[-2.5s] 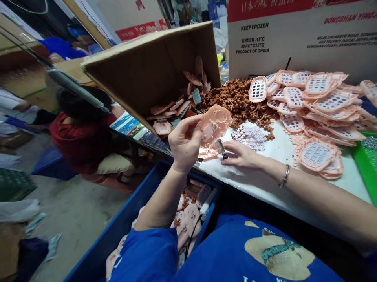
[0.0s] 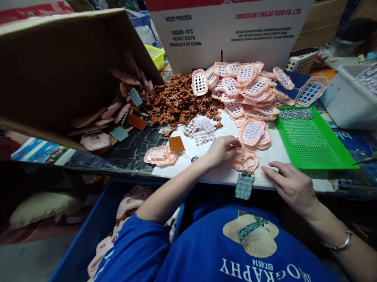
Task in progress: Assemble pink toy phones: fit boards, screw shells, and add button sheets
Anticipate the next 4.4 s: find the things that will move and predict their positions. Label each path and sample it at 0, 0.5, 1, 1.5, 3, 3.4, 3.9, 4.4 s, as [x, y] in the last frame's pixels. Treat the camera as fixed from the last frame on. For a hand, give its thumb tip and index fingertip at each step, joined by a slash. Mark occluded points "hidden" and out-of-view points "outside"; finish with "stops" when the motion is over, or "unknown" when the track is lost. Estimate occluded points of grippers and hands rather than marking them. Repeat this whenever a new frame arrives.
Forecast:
green and brown circuit board: [244, 186] [247, 177] [242, 180] [235, 185] [231, 168] [231, 168] [231, 168] [236, 166]
small round black speaker: hidden [270, 174] [258, 166] [252, 172] [253, 164] [251, 164] [250, 164] [253, 162]
left hand: [233, 146]/[241, 148] [249, 195]/[253, 169] [242, 187]/[255, 173] [235, 182]/[238, 162] [233, 158]/[234, 151] [233, 157]/[234, 152] [233, 157]/[234, 151] [236, 156]/[232, 148]
right hand: [271, 175]/[261, 168] [274, 177]/[267, 171] [263, 168]/[260, 167] [257, 172]/[253, 173] [262, 166]/[259, 170] [257, 165]/[255, 167] [255, 163]/[253, 168] [245, 188]/[245, 169]

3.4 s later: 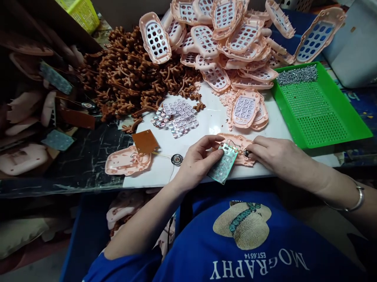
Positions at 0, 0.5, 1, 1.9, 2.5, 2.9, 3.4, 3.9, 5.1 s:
pink toy phone back shell: [237, 148] [238, 147] [242, 149] [251, 146] [252, 152] [254, 151] [255, 149] [255, 148] [251, 147]
green and brown circuit board: [223, 164] [223, 164] [229, 161] [269, 161] [278, 150] [282, 149] [281, 151] [281, 149] [265, 132]
small round black speaker: [247, 153] [246, 154] [251, 154] hidden hidden hidden [255, 147] stops
left hand: [224, 151]/[225, 142] [224, 150]/[224, 141] [228, 149]/[220, 138] [239, 165]/[261, 147] [249, 153]/[248, 153] [256, 151]/[253, 147] [256, 152]/[250, 154] [255, 151]/[251, 152] [252, 162]/[253, 154]
right hand: [254, 153]/[252, 154] [252, 151]/[250, 157] [244, 187]/[242, 166] [271, 161]/[269, 146] [279, 154]/[289, 134] [281, 155]/[293, 134] [288, 160]/[297, 145] [282, 153]/[294, 129] [265, 134]/[260, 124]

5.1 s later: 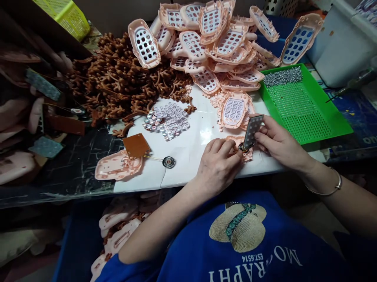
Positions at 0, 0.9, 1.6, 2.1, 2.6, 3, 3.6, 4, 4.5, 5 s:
pink toy phone back shell: [239, 147] [243, 154] [243, 156] [243, 156] [243, 156] [245, 155] [239, 154] [225, 155] [223, 157] [222, 158]
green and brown circuit board: [253, 132] [240, 137] [238, 138] [239, 139] [237, 140] [237, 138] [234, 139] [232, 145] [231, 153] [232, 156]
left hand: [242, 161]/[243, 154] [237, 164]/[243, 154] [238, 164]/[244, 153] [238, 164]/[243, 154] [237, 163]/[244, 155] [238, 163]/[244, 154] [236, 165]/[242, 153] [218, 163]/[219, 148] [219, 168]/[217, 140] [222, 171]/[215, 142]
right hand: [253, 134]/[247, 125] [246, 134]/[233, 123] [245, 135]/[230, 123] [243, 135]/[228, 125] [241, 138]/[226, 128] [240, 134]/[236, 135] [238, 149]/[232, 133] [239, 157]/[229, 135] [241, 159]/[231, 142] [243, 160]/[231, 146]

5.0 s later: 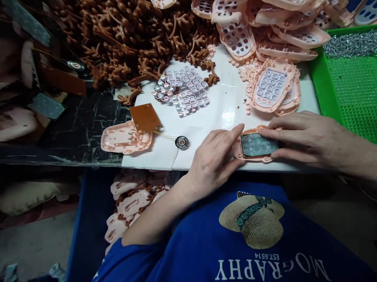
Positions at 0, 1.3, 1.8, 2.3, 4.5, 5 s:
pink toy phone back shell: [252, 147] [256, 148] [265, 146] [268, 141] stops
green and brown circuit board: [259, 145] [258, 144] [266, 143] [267, 138] [264, 140] [264, 141]
left hand: [247, 162]/[249, 126] [252, 167]/[257, 130] [263, 157]/[271, 143] [257, 154]/[277, 142] [262, 159]/[267, 150] [260, 158]/[268, 150]

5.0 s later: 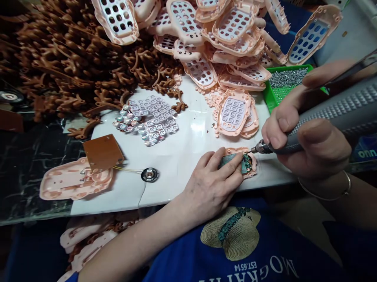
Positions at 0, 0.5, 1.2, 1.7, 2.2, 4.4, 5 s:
pink toy phone back shell: [239, 163] [238, 163] [237, 163] [237, 166] [237, 172] stops
left hand: [233, 181]/[240, 172] [233, 181]/[241, 170] [225, 175]/[245, 163] [227, 176]/[219, 139] [231, 183]/[207, 141] [165, 115]/[158, 101] [160, 80]/[160, 78]

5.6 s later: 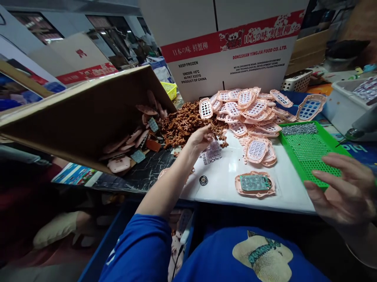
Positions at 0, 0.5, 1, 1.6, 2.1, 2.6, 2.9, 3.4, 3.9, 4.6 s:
pink toy phone back shell: [255, 184] [255, 184] [255, 184] [255, 184] [255, 184] [262, 182] [262, 182] stops
green and brown circuit board: [254, 183] [254, 183] [254, 183] [254, 183] [254, 183] [261, 182] [262, 183] stops
brown plastic antler piece: [212, 132] [253, 165] [263, 171] [255, 176] [266, 169] [285, 175] [282, 180] [280, 180] [277, 181] [277, 184]
left hand: [216, 124]/[212, 129] [256, 166]/[256, 164] [264, 170]/[263, 172] [259, 174]/[263, 175] [264, 171]/[265, 172] [272, 192]/[270, 171] [266, 196]/[267, 177] stops
right hand: [300, 180]/[310, 180] [274, 173]/[268, 167] [272, 177]/[270, 171] [270, 176]/[269, 164] [267, 178]/[270, 167] [277, 176]/[276, 172] [276, 179]/[275, 169] [272, 179]/[271, 171] [275, 174]/[270, 170] [272, 174]/[269, 175]

